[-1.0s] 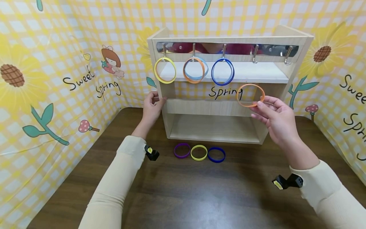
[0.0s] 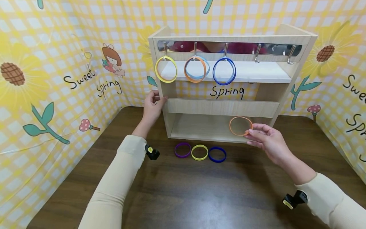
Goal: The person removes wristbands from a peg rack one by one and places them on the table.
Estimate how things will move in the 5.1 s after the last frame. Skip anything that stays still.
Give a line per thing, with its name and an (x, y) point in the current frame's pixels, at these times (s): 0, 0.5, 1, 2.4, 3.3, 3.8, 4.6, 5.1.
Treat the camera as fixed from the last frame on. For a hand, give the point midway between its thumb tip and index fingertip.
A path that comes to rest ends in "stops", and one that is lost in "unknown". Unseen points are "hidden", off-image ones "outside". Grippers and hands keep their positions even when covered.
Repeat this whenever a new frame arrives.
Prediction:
orange wristband: (241, 126) (239, 135) (238, 142) (238, 156) stops
right hand: (242, 128) (240, 136) (239, 143) (238, 155) (238, 156) (237, 156) (239, 153) (241, 138)

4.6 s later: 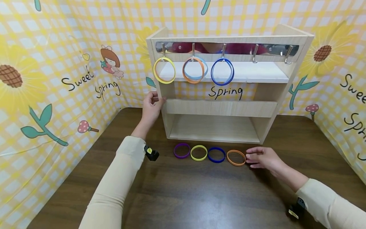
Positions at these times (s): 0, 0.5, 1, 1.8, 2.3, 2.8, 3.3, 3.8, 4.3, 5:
right hand: (238, 154) (239, 138) (238, 122) (229, 97) (223, 86) (221, 81) (221, 81) (224, 82) (225, 78) (229, 77)

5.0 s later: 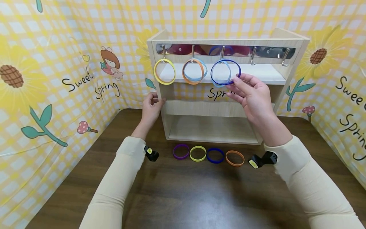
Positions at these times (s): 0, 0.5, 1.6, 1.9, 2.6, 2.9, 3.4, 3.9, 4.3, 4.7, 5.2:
dark blue wristband: (226, 73) (232, 87) (248, 113) (251, 119) (257, 132) (256, 138) (256, 146) (257, 152) (257, 156) stops
right hand: (228, 78) (235, 91) (251, 115) (253, 121) (259, 133) (257, 139) (258, 146) (257, 152) (256, 155) (255, 157) (256, 158)

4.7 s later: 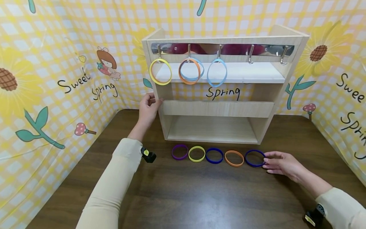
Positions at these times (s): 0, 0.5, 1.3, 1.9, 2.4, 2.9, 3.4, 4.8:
right hand: (255, 157) (256, 158) (258, 152) (248, 133) (236, 117) (224, 104) (217, 93) (212, 84)

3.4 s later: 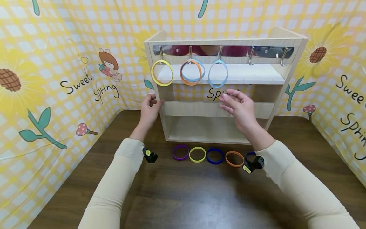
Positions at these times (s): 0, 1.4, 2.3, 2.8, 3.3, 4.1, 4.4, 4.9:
light blue wristband: (218, 74) (220, 74) (224, 68) (219, 85) (206, 109) (194, 145) (190, 156) (184, 166)
right hand: (217, 94) (212, 85) (221, 77) (221, 92) (208, 113) (196, 147) (192, 156) (187, 165)

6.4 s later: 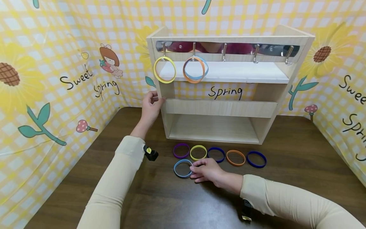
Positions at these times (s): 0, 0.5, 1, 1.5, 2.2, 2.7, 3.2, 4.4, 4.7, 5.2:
right hand: (185, 166) (184, 167) (185, 166) (189, 162) (194, 134) (195, 110) (196, 90) (193, 79) stops

